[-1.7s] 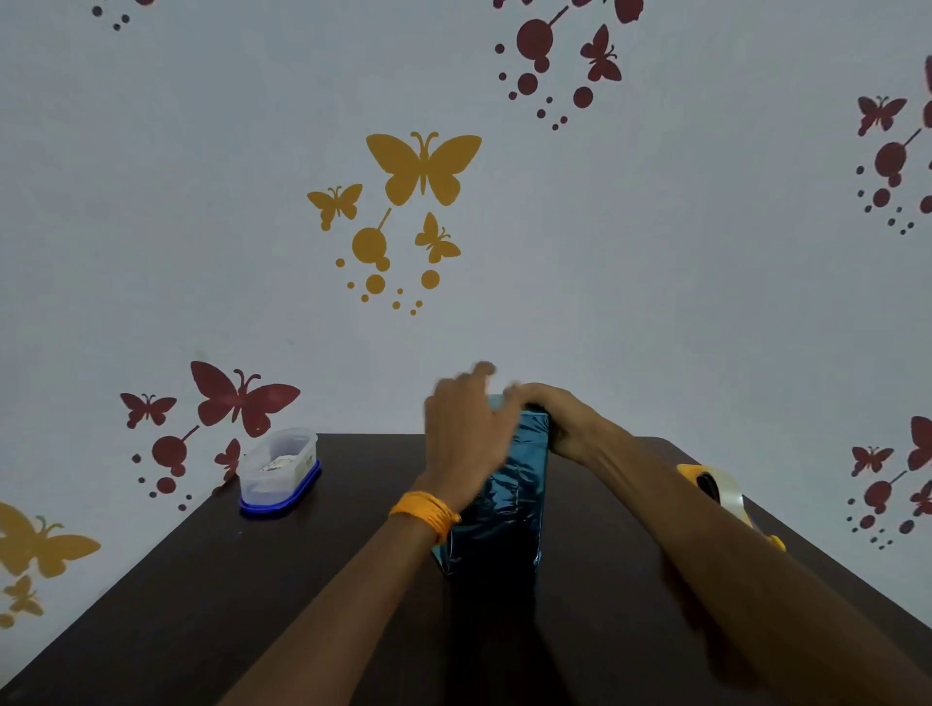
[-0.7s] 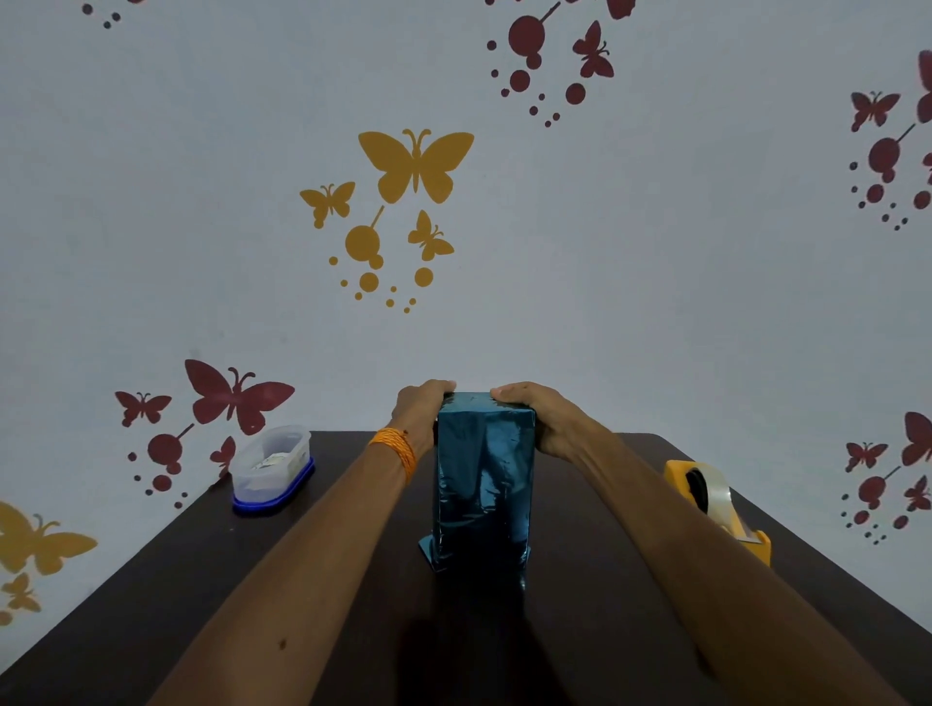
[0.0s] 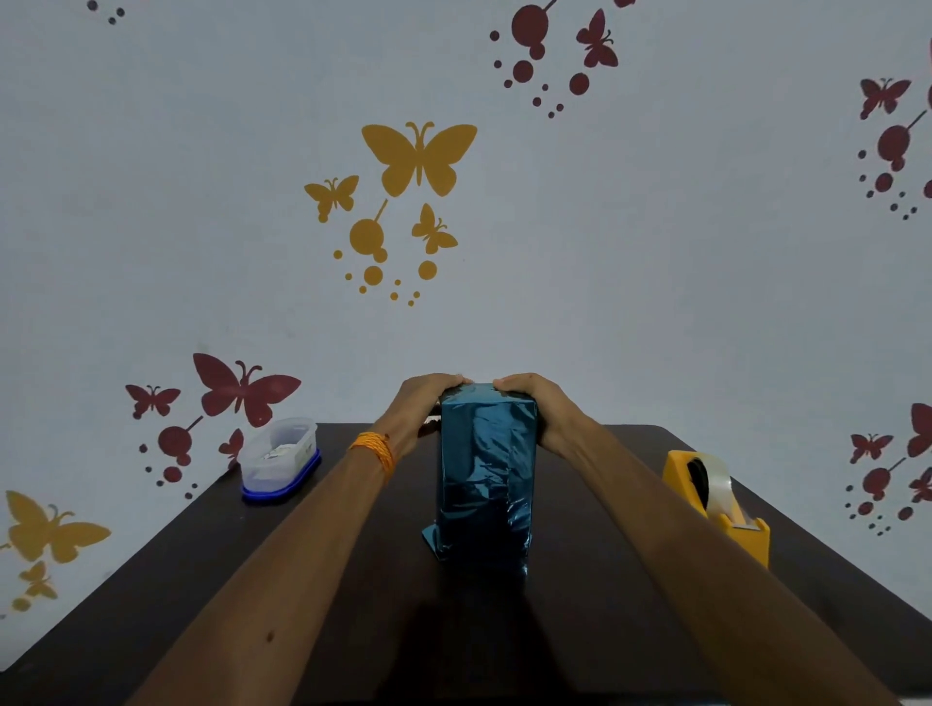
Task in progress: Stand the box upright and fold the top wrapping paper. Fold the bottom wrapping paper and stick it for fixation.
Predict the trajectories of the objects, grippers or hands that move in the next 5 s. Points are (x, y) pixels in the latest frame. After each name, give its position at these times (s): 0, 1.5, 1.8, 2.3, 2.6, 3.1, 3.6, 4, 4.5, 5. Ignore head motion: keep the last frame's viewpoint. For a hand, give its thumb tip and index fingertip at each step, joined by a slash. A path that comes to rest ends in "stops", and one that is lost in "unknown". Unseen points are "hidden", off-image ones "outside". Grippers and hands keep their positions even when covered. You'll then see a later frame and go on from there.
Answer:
box wrapped in shiny blue paper: (486, 473) (491, 504) (486, 453) (487, 467) stops
left hand: (462, 376)/(471, 390) (434, 524)/(462, 487) (437, 496)/(446, 459) (462, 465)/(446, 437) (467, 456)/(441, 448) (652, 499)/(654, 503) (732, 556)/(708, 523) (734, 559)/(708, 523) (735, 559)/(713, 534) (733, 560)/(705, 522)
right hand: (491, 388)/(488, 393) (548, 532)/(519, 488) (518, 481)/(522, 462) (514, 452)/(526, 453) (517, 452)/(527, 445) (703, 466)/(702, 482) (721, 511)/(750, 523) (724, 486)/(729, 503) (757, 554)/(755, 569) (771, 581)/(782, 607)

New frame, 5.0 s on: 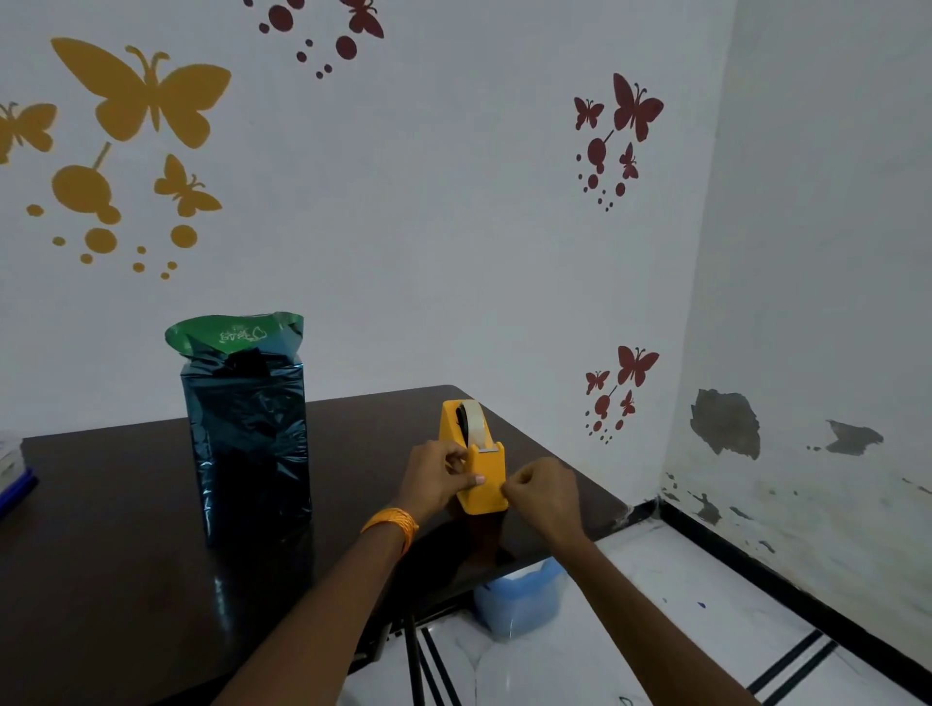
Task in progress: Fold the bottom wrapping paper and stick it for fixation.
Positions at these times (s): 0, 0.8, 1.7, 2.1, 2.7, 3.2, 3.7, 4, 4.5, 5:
left hand: (482, 479)/(465, 455) (293, 308)/(243, 332) (259, 380)/(253, 341) (173, 359)/(208, 327) (183, 344)/(175, 349) (219, 270)/(208, 287) (296, 336)/(269, 330) (271, 317)/(261, 322) (269, 362)/(226, 352) (164, 256)/(158, 276)
right hand: (506, 488)/(511, 505) (279, 403)/(330, 329) (274, 400)/(321, 317) (271, 418)/(307, 333) (265, 421)/(305, 337) (258, 422)/(291, 338) (260, 425)/(294, 337) (262, 423)/(299, 337) (281, 421)/(300, 336) (288, 403)/(317, 330)

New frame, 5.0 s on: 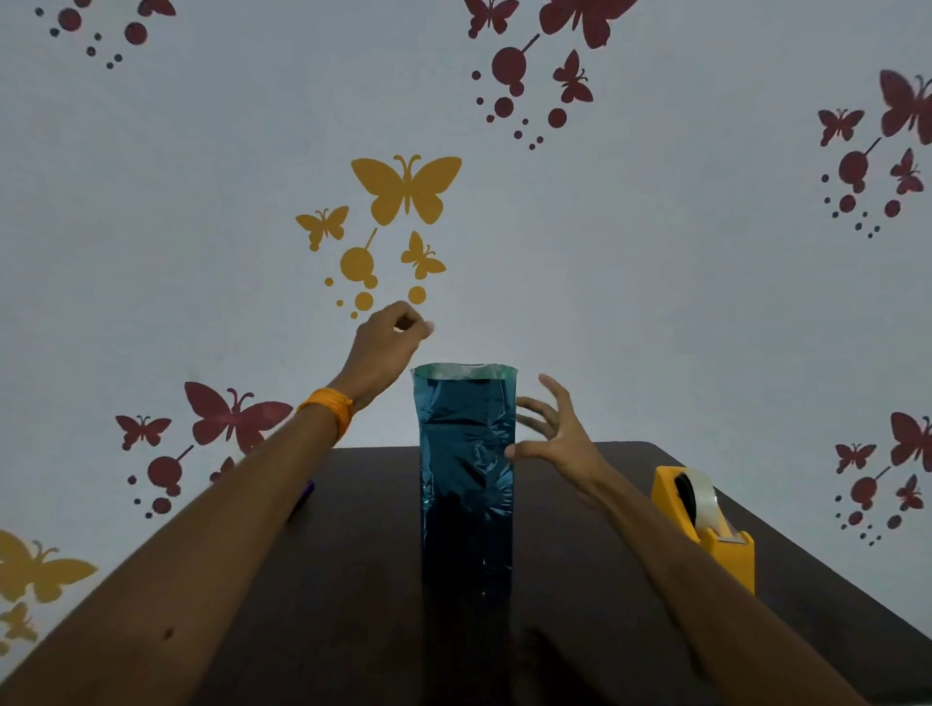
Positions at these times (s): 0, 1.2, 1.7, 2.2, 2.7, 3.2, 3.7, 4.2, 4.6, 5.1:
piece of clear tape: hidden hidden hidden hidden hidden hidden (508, 392) (513, 356) (519, 381) (477, 387)
left hand: (429, 320)/(421, 336) (476, 384)/(476, 370) (473, 359)/(463, 398) (477, 413)/(488, 403) (493, 413)/(489, 405) (489, 420)/(482, 410) (488, 417)/(479, 406) (486, 414)/(475, 397) stops
right hand: (509, 453)/(535, 383) (497, 401)/(499, 368) (487, 407)/(497, 368) (477, 414)/(498, 358) (476, 404)/(499, 360) (533, 359)/(532, 349) (511, 396)/(505, 394) (510, 409)/(508, 353) (522, 376)/(519, 381) (475, 381)/(476, 385)

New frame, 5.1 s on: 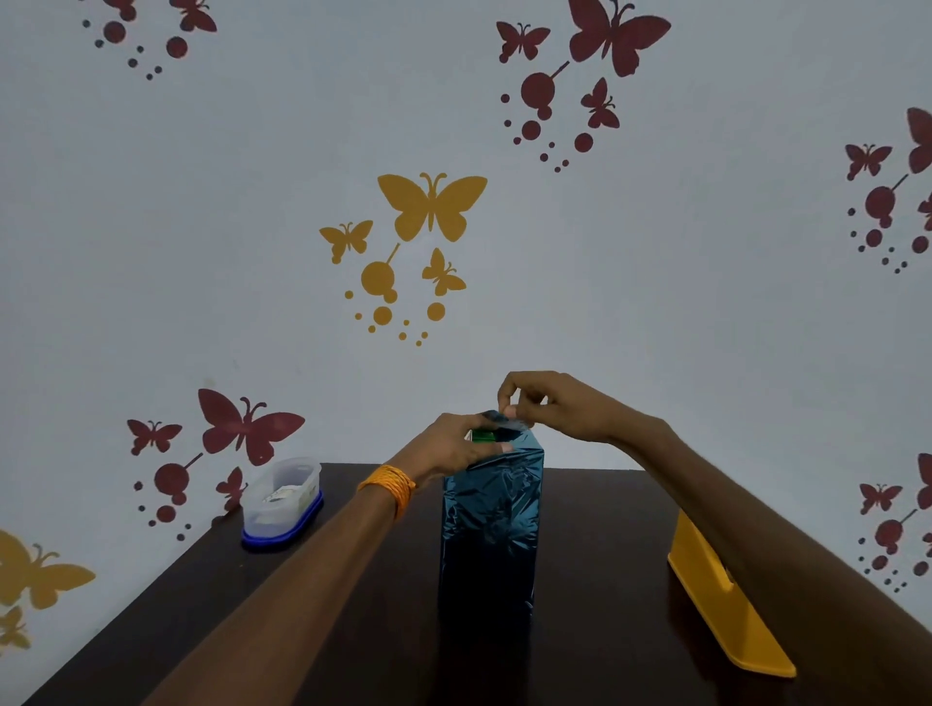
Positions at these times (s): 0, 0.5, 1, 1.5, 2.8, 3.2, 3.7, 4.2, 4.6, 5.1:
piece of clear tape: (505, 412) (493, 430) (492, 432) (498, 434) hidden hidden hidden hidden hidden hidden
left hand: (511, 442)/(500, 422) (511, 444)/(503, 427) (511, 443)/(503, 430) (512, 445)/(502, 426) (502, 428)/(462, 390) (476, 433)/(463, 391) (484, 436)/(464, 392) (494, 445)/(454, 391) (455, 381)/(434, 370) (665, 479)/(672, 483)
right hand: (504, 405)/(504, 410) (491, 425)/(492, 429) (489, 431)/(492, 431) (498, 429)/(524, 425) (506, 434)/(519, 441) (511, 430)/(523, 440) (510, 434)/(526, 441) (512, 433)/(524, 445) (520, 415)/(522, 436) (718, 480)/(715, 491)

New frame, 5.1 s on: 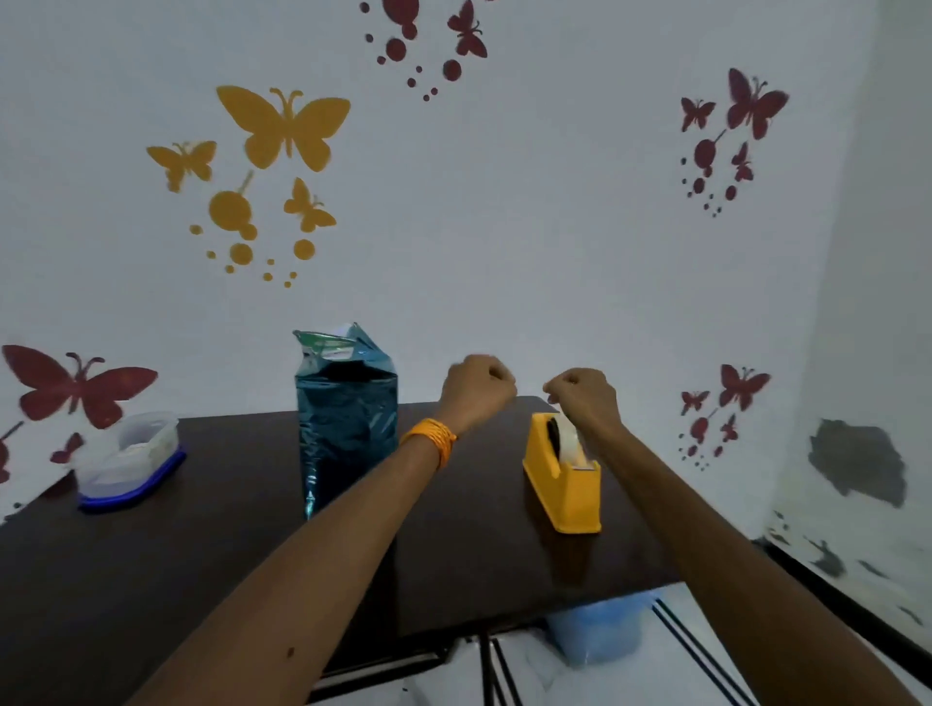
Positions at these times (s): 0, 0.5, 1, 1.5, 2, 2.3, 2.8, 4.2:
left hand: (504, 390)/(510, 394) (581, 494)/(557, 482) (583, 493)/(561, 473) (573, 507)/(556, 470) (407, 328)/(414, 327) (306, 303)/(272, 312) (301, 311)/(303, 309) (294, 355)/(303, 350)
right hand: (548, 388)/(547, 398) (576, 461)/(590, 462) (584, 472)/(591, 486) (595, 491)/(593, 504) (440, 351)/(436, 341) (377, 342)/(377, 314) (374, 362)/(376, 311) (360, 331)/(377, 292)

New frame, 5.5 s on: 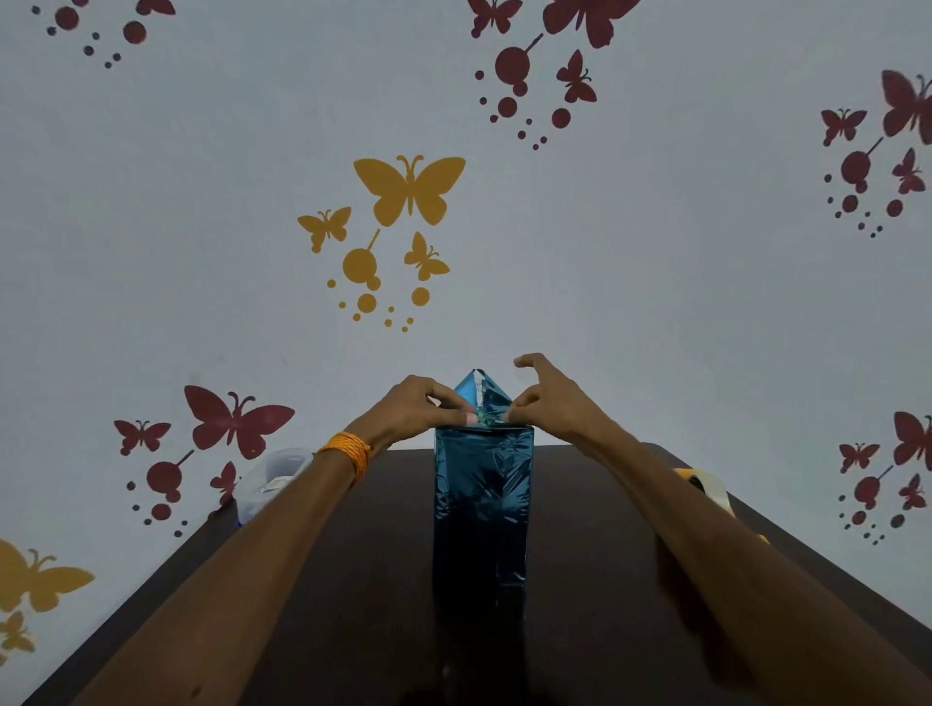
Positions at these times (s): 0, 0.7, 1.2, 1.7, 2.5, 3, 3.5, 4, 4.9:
piece of clear tape: hidden hidden (501, 385) (490, 347) (473, 394) (473, 413) (474, 411) (481, 413) hidden
left hand: (477, 414)/(474, 411) (479, 429)/(469, 399) (478, 428)/(468, 407) (478, 429)/(467, 407) (479, 430)/(467, 403) (481, 431)/(460, 385) (479, 430)/(459, 389) (480, 430)/(460, 389) (474, 419)/(439, 382)
right hand: (507, 418)/(516, 365) (496, 405)/(496, 366) (501, 382)/(499, 385) (497, 382)/(486, 341) (473, 388)/(477, 393) (476, 410)/(475, 413) (468, 412)/(484, 391) (477, 414)/(494, 382) (479, 417)/(500, 401)

